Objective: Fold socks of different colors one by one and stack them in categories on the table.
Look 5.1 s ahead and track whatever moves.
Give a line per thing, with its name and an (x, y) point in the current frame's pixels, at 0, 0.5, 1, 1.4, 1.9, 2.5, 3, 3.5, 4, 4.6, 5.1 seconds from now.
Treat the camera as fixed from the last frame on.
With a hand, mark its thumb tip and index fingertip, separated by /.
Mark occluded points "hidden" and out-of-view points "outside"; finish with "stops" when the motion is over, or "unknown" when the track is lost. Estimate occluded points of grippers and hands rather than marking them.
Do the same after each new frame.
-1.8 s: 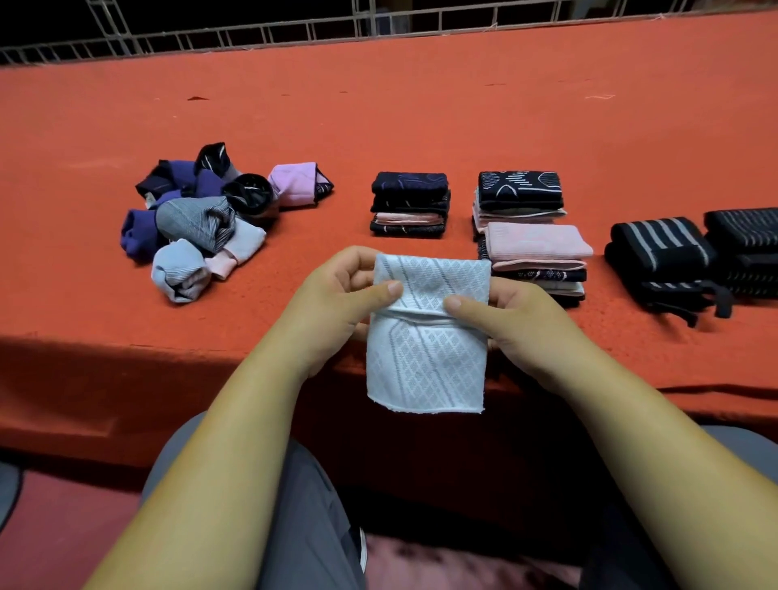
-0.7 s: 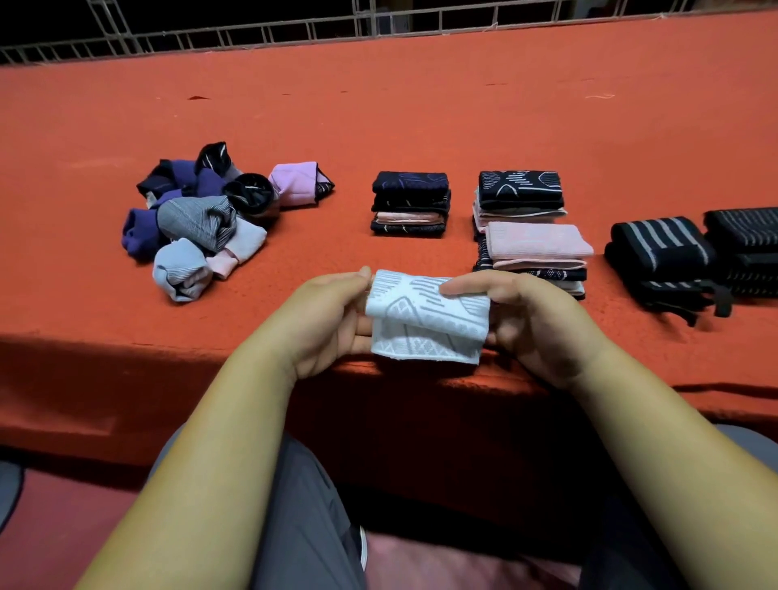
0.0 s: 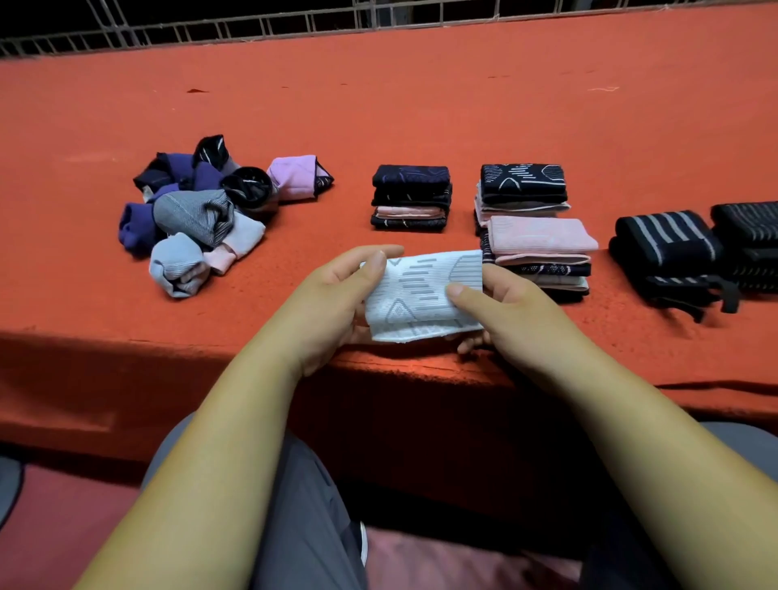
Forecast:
white patterned sock: (423, 296) (409, 277) (384, 244) (389, 258) stops
white patterned sock: (179, 264) (179, 264) (179, 264) (179, 264) (179, 264) (169, 258) (220, 245) (372, 263) (398, 301) (403, 268) (380, 263)
left hand: (384, 257)/(405, 254) (388, 297)/(386, 275) (363, 260)/(361, 252) (353, 282)/(367, 260) (311, 278)/(320, 262) (214, 302)/(205, 266) (205, 251)/(193, 241) (343, 283)/(345, 263) (393, 281)/(383, 282) (331, 280)/(338, 285) (294, 247)/(305, 244)
right hand: (453, 288)/(441, 279) (446, 283)/(436, 265) (438, 280)/(426, 263) (426, 294)/(421, 273) (416, 297)/(401, 293) (409, 307)/(392, 306) (411, 304)/(392, 301) (421, 245)/(409, 273) (413, 290)/(423, 299) (458, 254)/(447, 256) (460, 273)/(453, 265)

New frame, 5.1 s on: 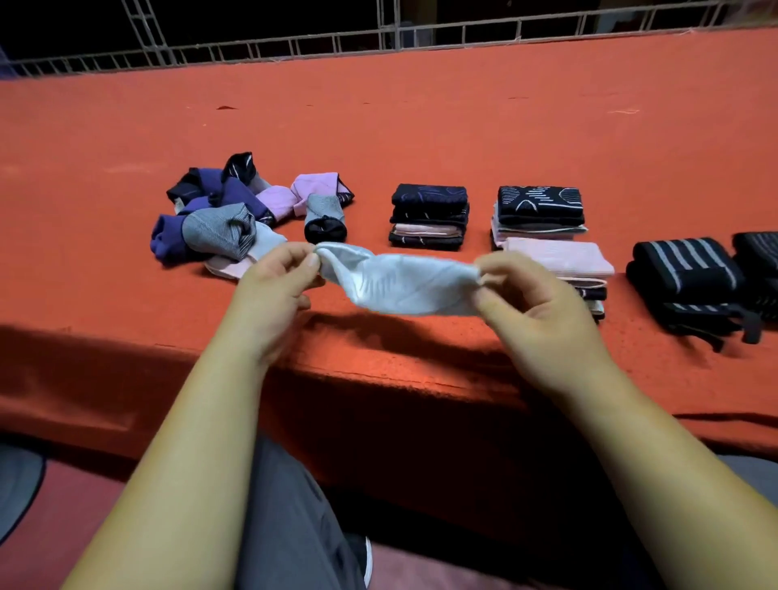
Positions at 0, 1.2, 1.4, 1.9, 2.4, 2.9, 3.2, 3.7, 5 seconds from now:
white patterned sock: (399, 282) (374, 316) (385, 350) (402, 378) (418, 389) (423, 377) (412, 366) (422, 346) (418, 348)
left hand: (315, 262)/(326, 259) (274, 247)/(294, 249) (319, 245)/(341, 263) (373, 277)/(380, 293) (395, 302)/(395, 292) (391, 307)/(400, 287) (377, 279)/(389, 278) (391, 309)/(401, 297) (394, 316)/(394, 297)
right hand: (475, 293)/(469, 285) (452, 346)/(456, 343) (441, 362)/(447, 368) (420, 312)/(415, 308) (446, 319)/(448, 321) (445, 309)/(436, 312) (438, 326)/(436, 337) (458, 311)/(445, 302) (446, 319)/(435, 306)

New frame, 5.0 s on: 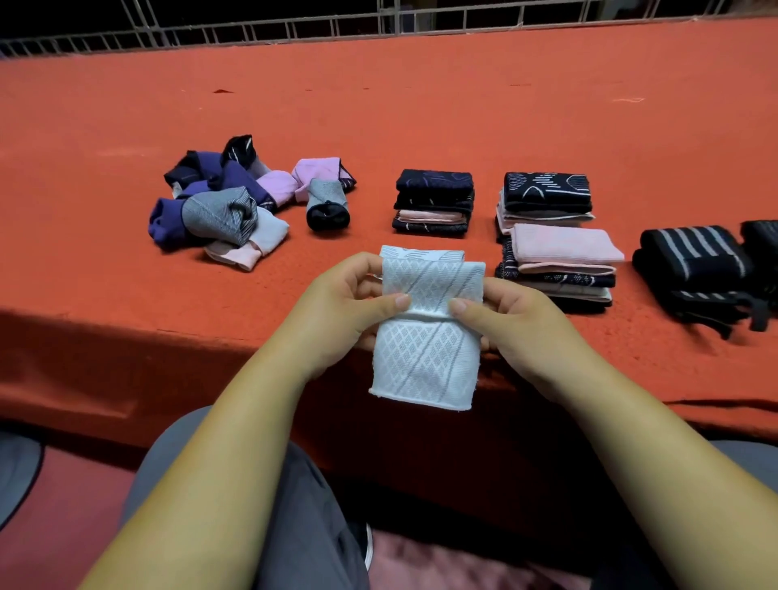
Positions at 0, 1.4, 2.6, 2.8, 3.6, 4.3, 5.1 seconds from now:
white patterned sock: (428, 333) (423, 299) (416, 251) (410, 231) (420, 242) (473, 252) (473, 252)
black sock with white lines and gray lining: (327, 206) (327, 206) (327, 206) (327, 206) (327, 206) (325, 201) (428, 261)
left hand: (402, 301)/(402, 282) (405, 285)/(418, 276) (385, 267)/(365, 262) (383, 246)/(372, 249) (377, 254)/(384, 252) (324, 244)/(326, 222) (401, 235)/(412, 228)
right hand: (455, 304)/(443, 292) (450, 309)/(439, 279) (451, 276)/(473, 248) (448, 269)/(438, 256) (439, 290)/(434, 265) (439, 287)/(429, 283) (447, 275)/(466, 296)

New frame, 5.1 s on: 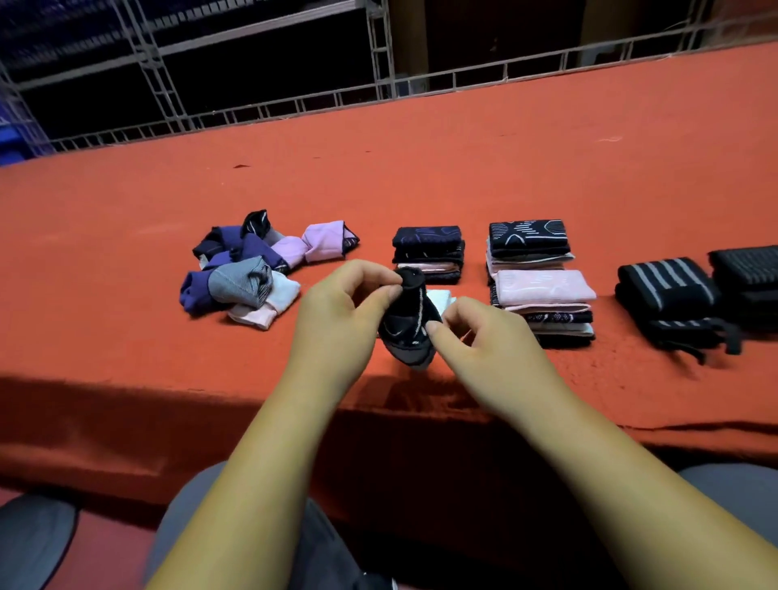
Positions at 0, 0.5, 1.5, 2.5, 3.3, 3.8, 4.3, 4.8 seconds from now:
black sock with white lines and gray lining: (408, 319) (411, 292) (441, 421) (429, 415) (439, 387) (445, 380) (446, 407) (442, 405)
left hand: (389, 295)/(397, 289) (272, 286)/(284, 274) (417, 342)/(420, 335) (416, 343)/(426, 320) (412, 344)/(421, 334) (407, 345)/(414, 330) (395, 347)/(407, 338) (418, 366)/(414, 341)
right hand: (432, 326)/(451, 343) (558, 296)/(553, 316) (461, 352)/(466, 350) (453, 358)/(446, 345) (459, 350)/(456, 359) (482, 344)/(467, 334) (493, 350)/(468, 351) (456, 368)/(458, 343)

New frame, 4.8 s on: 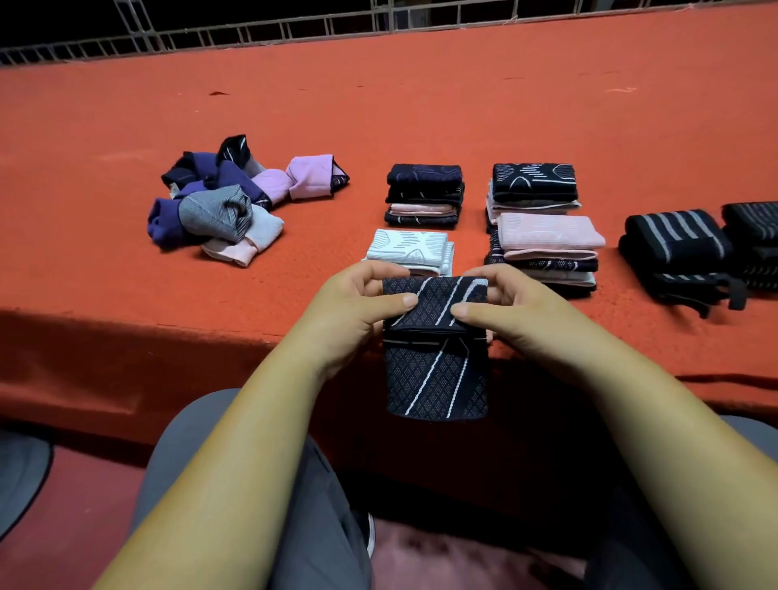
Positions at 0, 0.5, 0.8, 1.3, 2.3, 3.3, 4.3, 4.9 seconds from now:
black sock with white lines and gray lining: (435, 347) (435, 338) (442, 320) (438, 294) (424, 279) (400, 228) (392, 227) (392, 227)
black sock with white lines and gray lining: (215, 213) (215, 213) (215, 213) (215, 213) (215, 213) (215, 213) (215, 213) (346, 229)
left hand: (410, 308)/(407, 282) (412, 307)/(416, 286) (411, 300)/(413, 285) (393, 286)/(406, 272) (405, 296)/(404, 282) (371, 259)/(376, 226) (258, 270)/(238, 237) (300, 227)/(298, 236)
right hand: (452, 309)/(455, 284) (452, 305)/(445, 290) (458, 295)/(450, 287) (474, 286)/(451, 261) (458, 284)/(464, 273) (438, 279)/(433, 231) (401, 314)/(396, 309) (391, 285)/(387, 265)

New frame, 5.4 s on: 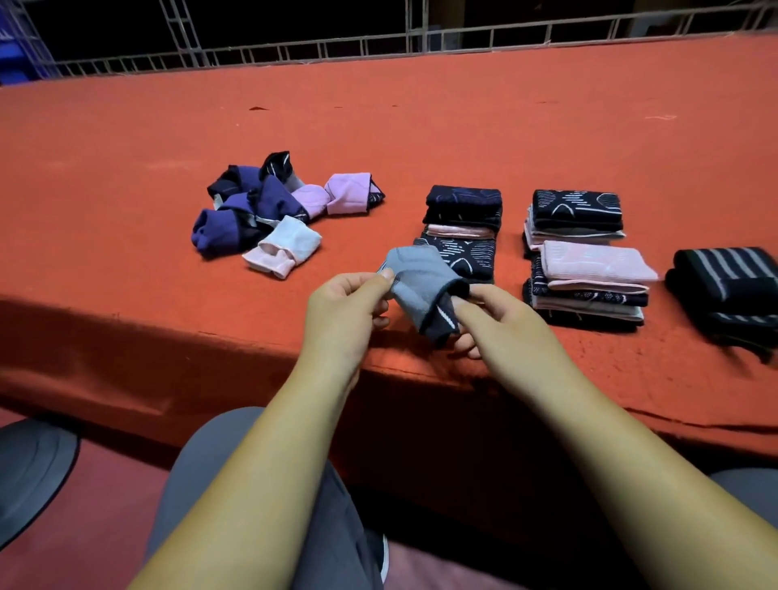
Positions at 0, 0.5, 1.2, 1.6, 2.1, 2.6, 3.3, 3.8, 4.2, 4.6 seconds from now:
black sock with white lines and gray lining: (424, 290) (438, 306) (419, 275) (428, 334) (436, 357) (421, 347) (424, 369) (483, 370) (471, 367) (464, 365)
left hand: (388, 274)/(386, 285) (449, 306)/(439, 288) (289, 249)/(304, 267) (363, 282)/(356, 307) (382, 304)/(387, 290) (370, 269)/(366, 290) (447, 267)/(449, 260) (445, 299)/(452, 296) (448, 305)/(452, 310) (470, 305)/(435, 290)
right hand: (455, 299)/(445, 299) (462, 309)/(473, 285) (543, 287)/(533, 281) (517, 327)/(501, 319) (505, 306)/(507, 336) (471, 362)/(474, 362) (431, 319)/(447, 312) (517, 300)/(500, 308) (512, 292)/(496, 307) (509, 289)/(489, 304)

